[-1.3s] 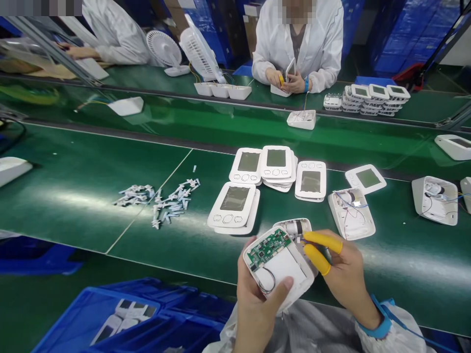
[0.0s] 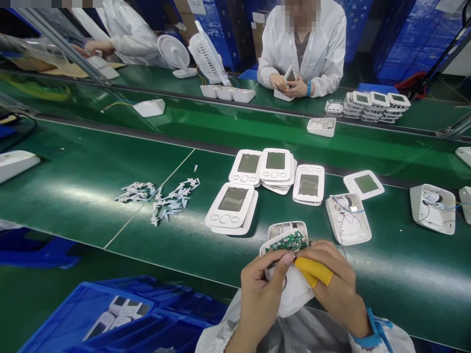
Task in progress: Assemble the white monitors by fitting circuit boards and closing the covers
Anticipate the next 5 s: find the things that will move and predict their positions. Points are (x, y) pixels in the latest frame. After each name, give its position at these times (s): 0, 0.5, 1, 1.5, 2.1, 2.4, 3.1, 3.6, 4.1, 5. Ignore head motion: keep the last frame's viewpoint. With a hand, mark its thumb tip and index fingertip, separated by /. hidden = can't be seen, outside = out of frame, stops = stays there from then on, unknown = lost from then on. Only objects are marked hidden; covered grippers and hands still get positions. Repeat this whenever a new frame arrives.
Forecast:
white monitor front cover with circuit board: (288, 270) (291, 268) (289, 272) (283, 266) (278, 254) (280, 252) (280, 259) (280, 255) (281, 260) (281, 265)
left hand: (292, 254)/(295, 256) (294, 258)/(297, 251) (291, 256)/(296, 258) (282, 248)/(285, 243) (273, 248)/(253, 240) (275, 248)/(255, 245) (276, 250)/(269, 229) (278, 244)/(271, 226) (277, 250)/(268, 231) (281, 259)/(273, 233)
right hand: (308, 266)/(297, 263) (306, 260)/(300, 260) (309, 267)/(299, 261) (305, 252)/(294, 254) (291, 240)/(289, 246) (293, 239)/(288, 244) (288, 244)/(282, 248) (291, 239)/(284, 245) (290, 246)/(285, 251) (294, 254)/(288, 259)

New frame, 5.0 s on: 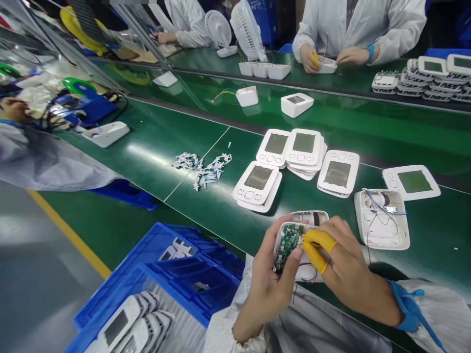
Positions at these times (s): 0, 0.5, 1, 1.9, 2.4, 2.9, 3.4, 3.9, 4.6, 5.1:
white monitor front cover with circuit board: (296, 251) (296, 249) (297, 246) (305, 214) (291, 245) (290, 248) (288, 248) (282, 243) stops
left hand: (297, 245)/(292, 218) (299, 245)/(295, 217) (300, 238)/(294, 212) (311, 203)/(317, 176) (289, 231)/(297, 233) (292, 239)/(299, 236) (292, 241)/(301, 241) (283, 240)/(284, 218) (284, 243)/(278, 216) (284, 243)/(281, 218)
right hand: (312, 244)/(304, 247) (311, 240)/(306, 246) (309, 231)/(306, 237) (300, 286)/(294, 285) (308, 230)/(297, 228) (303, 240)/(295, 242) (302, 245)/(296, 247) (303, 242)/(297, 247) (302, 242)/(297, 247) (302, 244)/(299, 250)

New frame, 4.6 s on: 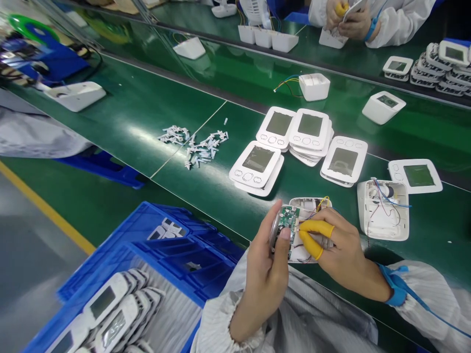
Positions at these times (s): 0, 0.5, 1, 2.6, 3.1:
white monitor front cover with circuit board: (287, 231) (286, 230) (285, 230) (275, 231) (279, 219)
white monitor back housing with wires: (314, 86) (314, 86) (314, 86) hidden outside
left hand: (286, 229)/(280, 201) (286, 229)/(284, 203) (287, 228)/(285, 202) (284, 229)/(278, 208) (284, 217)/(284, 201)

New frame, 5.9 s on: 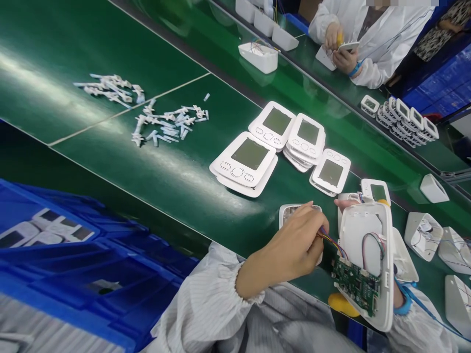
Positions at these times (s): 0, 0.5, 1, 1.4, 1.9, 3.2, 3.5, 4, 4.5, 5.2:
white monitor front cover with circuit board: hidden (319, 245) (309, 239) (305, 238) (308, 238) (316, 234) (315, 234) stops
left hand: (315, 235)/(326, 240) (298, 226)/(305, 233) (292, 223)/(306, 230) (286, 222)/(293, 230) (279, 269)/(287, 250) (295, 250)/(302, 246) (293, 246)/(299, 247) (284, 246)/(299, 248) (283, 247)/(299, 250) (279, 245)/(296, 251)

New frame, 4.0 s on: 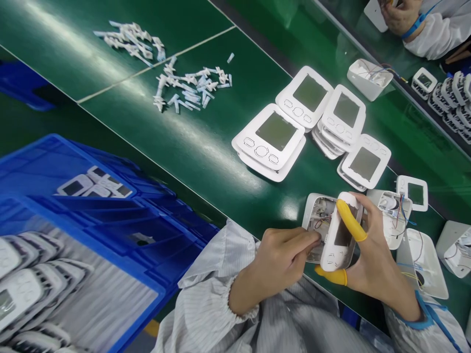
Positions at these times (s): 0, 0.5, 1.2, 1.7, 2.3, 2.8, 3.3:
right hand: (319, 260)/(335, 203) (319, 260)/(332, 206) (316, 257)/(328, 208) (319, 253)/(323, 213) (317, 249)/(321, 220) (316, 252)/(335, 202) (315, 250)/(333, 203)

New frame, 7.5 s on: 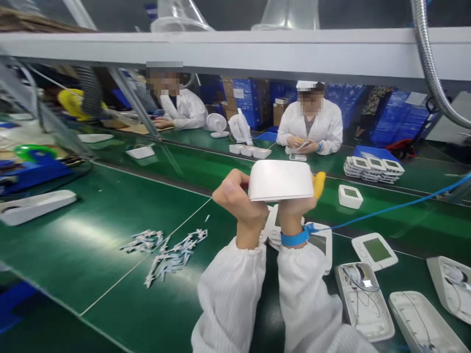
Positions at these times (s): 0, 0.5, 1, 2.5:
white monitor front cover with circuit board: (282, 198) (235, 202) (285, 232) hidden
white monitor back housing with wires: (281, 179) (236, 182) (274, 229) hidden
left hand: (231, 178)/(252, 192) (170, 168)/(215, 195) (272, 188)/(262, 212) unknown
right hand: (323, 173)/(302, 183) (286, 177)/(263, 185) (296, 163)/(278, 182) unknown

